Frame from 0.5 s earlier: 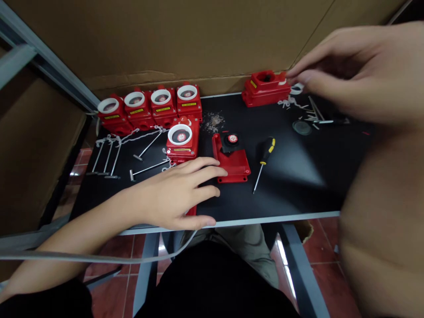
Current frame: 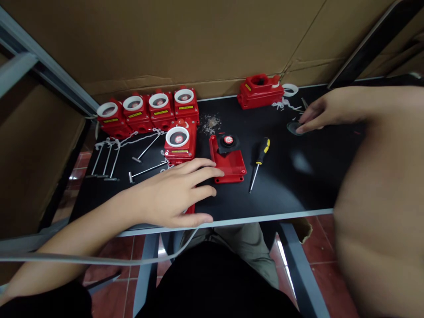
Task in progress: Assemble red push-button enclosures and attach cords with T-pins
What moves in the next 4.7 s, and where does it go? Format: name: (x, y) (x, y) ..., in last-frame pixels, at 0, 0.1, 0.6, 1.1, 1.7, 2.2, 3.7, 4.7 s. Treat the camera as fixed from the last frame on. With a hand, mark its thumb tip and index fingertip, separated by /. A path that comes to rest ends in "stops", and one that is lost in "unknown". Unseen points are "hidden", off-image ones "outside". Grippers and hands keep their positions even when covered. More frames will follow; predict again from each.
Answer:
clear glass disc: (295, 128) (294, 128) (294, 128) (289, 115) (225, 143) stops
right hand: (286, 119)/(300, 124) (287, 132)/(298, 132) (290, 131)/(297, 132) (287, 121)/(291, 117) (234, 149)/(220, 148) (236, 147)/(225, 143) (231, 153)/(220, 136) (238, 121)/(229, 123)

